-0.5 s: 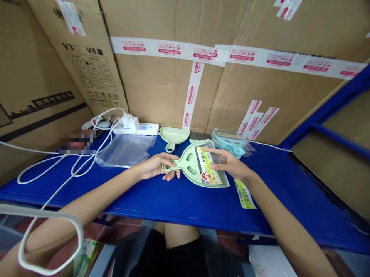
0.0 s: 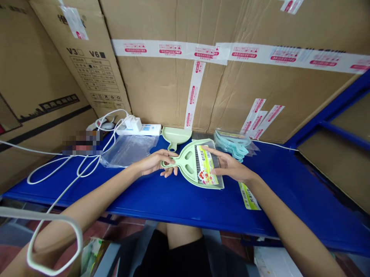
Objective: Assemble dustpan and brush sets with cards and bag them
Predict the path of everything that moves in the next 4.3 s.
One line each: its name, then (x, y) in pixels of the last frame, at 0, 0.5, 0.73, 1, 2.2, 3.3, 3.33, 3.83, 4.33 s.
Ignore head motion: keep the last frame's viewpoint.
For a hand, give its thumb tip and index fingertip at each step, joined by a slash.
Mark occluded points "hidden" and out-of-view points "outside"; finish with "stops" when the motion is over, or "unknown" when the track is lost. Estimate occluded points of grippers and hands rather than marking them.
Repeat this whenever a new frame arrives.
green dustpan and brush set with card: (195, 163) (195, 162) (195, 162) (195, 159) (205, 145) (199, 174) (198, 175) (183, 180) (192, 152)
clear plastic bag: (129, 151) (129, 151) (129, 151) (129, 151) (143, 162) (163, 203) (163, 203) (163, 198) (180, 163)
left hand: (176, 164)/(179, 166) (175, 164)/(178, 166) (175, 163)/(178, 165) (174, 162)/(179, 164) (141, 149)/(147, 141) (181, 179)/(182, 184) (181, 179)/(182, 185) (184, 173)/(188, 171) (168, 140)/(174, 143)
right hand: (210, 174)/(200, 147) (211, 175)/(202, 144) (210, 178)/(202, 145) (210, 177)/(203, 144) (217, 160)/(219, 131) (217, 186)/(201, 154) (216, 187)/(199, 155) (197, 193)/(187, 156) (205, 171)/(207, 136)

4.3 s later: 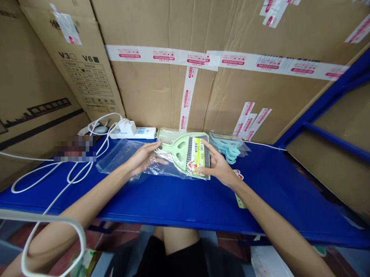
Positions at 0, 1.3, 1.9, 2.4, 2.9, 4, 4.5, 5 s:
clear plastic bag: (173, 164) (178, 154) (180, 156) (182, 158) (189, 157) (195, 165) (193, 160) (197, 158)

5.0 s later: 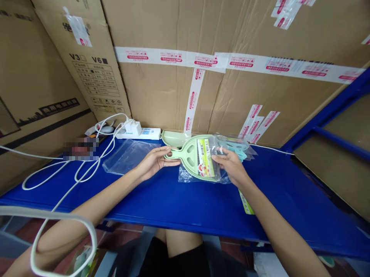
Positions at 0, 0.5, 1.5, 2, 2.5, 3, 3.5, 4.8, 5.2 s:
green dustpan and brush set with card: (196, 157) (249, 137) (222, 144) stops
clear plastic bag: (203, 162) (249, 134) (234, 141) stops
green dustpan: (174, 138) (174, 138) (174, 138) (174, 138) (174, 138) (174, 138) (176, 142) (192, 170) (191, 171)
green hand brush: hidden (201, 147) (201, 147) (201, 147) (201, 147) (201, 147) (202, 149) (222, 162) (214, 163)
left hand: (171, 150)/(178, 149) (174, 150)/(180, 151) (177, 156)/(178, 155) (176, 155)/(176, 153) (168, 149)/(169, 149) (163, 151)/(165, 146) (173, 157)/(171, 160) (176, 171)/(184, 161) (179, 171)/(184, 163)
right hand: (211, 155)/(214, 147) (245, 125)/(242, 126) unknown

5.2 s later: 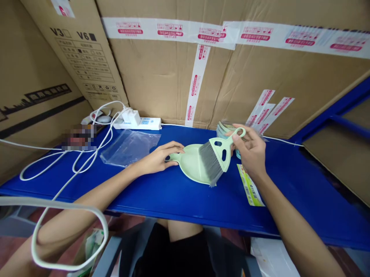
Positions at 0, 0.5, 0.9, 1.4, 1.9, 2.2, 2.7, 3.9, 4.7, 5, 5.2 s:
green dustpan: (194, 162) (198, 156) (199, 166) (198, 165) (202, 164) (201, 165) (201, 164) (198, 167) (194, 158) (191, 161) (192, 162)
green hand brush: (219, 155) (194, 174) (195, 166) (198, 168) (200, 165) (200, 164) (201, 165) (194, 166) (190, 159) (187, 162) (189, 163)
yellow-green label card: (251, 186) (251, 186) (251, 186) (251, 186) (251, 186) (251, 186) (251, 186) (251, 186) (262, 221) (222, 183) (203, 162)
left hand: (181, 163)/(186, 154) (182, 166)/(188, 140) (184, 169)/(190, 151) (184, 167)/(186, 158) (186, 166)/(187, 160) (186, 167)/(187, 160) (184, 157)/(182, 157) (185, 165)/(184, 161) (178, 153)/(177, 153) (173, 150)/(178, 147) (172, 158)/(183, 151)
right hand: (233, 135)/(234, 126) (193, 194)/(187, 152) (195, 180)/(190, 154) (205, 193)/(195, 152) (208, 184)/(197, 152) (206, 181)/(196, 152) (208, 182)/(199, 154) (222, 171)/(216, 160) (245, 185)/(238, 177) (229, 159)/(227, 156) (212, 159)/(216, 151)

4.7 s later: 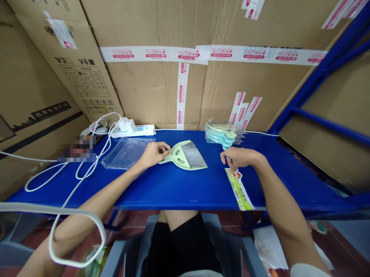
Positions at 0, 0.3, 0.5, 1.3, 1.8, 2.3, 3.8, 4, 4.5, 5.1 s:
yellow-green label card: (239, 189) (201, 155) (189, 146) (189, 151) (193, 146) stops
left hand: (171, 151)/(171, 152) (167, 149)/(171, 146) (167, 157)/(176, 150) (172, 151)/(177, 151) (174, 151)/(179, 150) (174, 152)/(179, 151) (186, 141)/(183, 140) (185, 143)/(183, 142) (184, 141)/(182, 142) (183, 141)/(183, 137)
right hand: (231, 171)/(225, 166) (213, 149)/(212, 147) (200, 151)/(203, 146) (200, 153)/(203, 149) (201, 151)/(204, 147) (204, 149)/(205, 146) (206, 148)/(205, 146) (208, 148)/(204, 148) (208, 148)/(202, 149) (205, 147)/(199, 143)

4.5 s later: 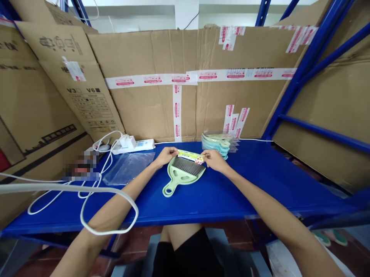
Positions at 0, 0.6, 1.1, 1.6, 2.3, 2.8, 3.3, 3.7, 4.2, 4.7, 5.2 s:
yellow-green label card: (190, 156) (191, 156) (191, 158) (191, 158) (192, 156) (191, 158) (189, 162) (188, 165) (188, 161) (185, 161) (184, 160)
left hand: (182, 153)/(180, 154) (181, 153)/(181, 148) (180, 155)/(182, 155) (179, 155)/(182, 154) (181, 152)/(183, 152) (179, 155)/(182, 152) (177, 156)/(181, 153) (174, 159)/(179, 156) (170, 182)/(181, 156) (173, 184)/(181, 164) (173, 182)/(178, 164)
right hand: (205, 158)/(200, 159) (202, 157)/(196, 154) (199, 159)/(195, 155) (197, 162)/(195, 157) (199, 157)/(196, 154) (199, 162)/(195, 158) (198, 164)/(193, 161) (198, 166)/(193, 163) (188, 177)/(189, 161) (190, 187)/(192, 167) (190, 182)/(192, 167)

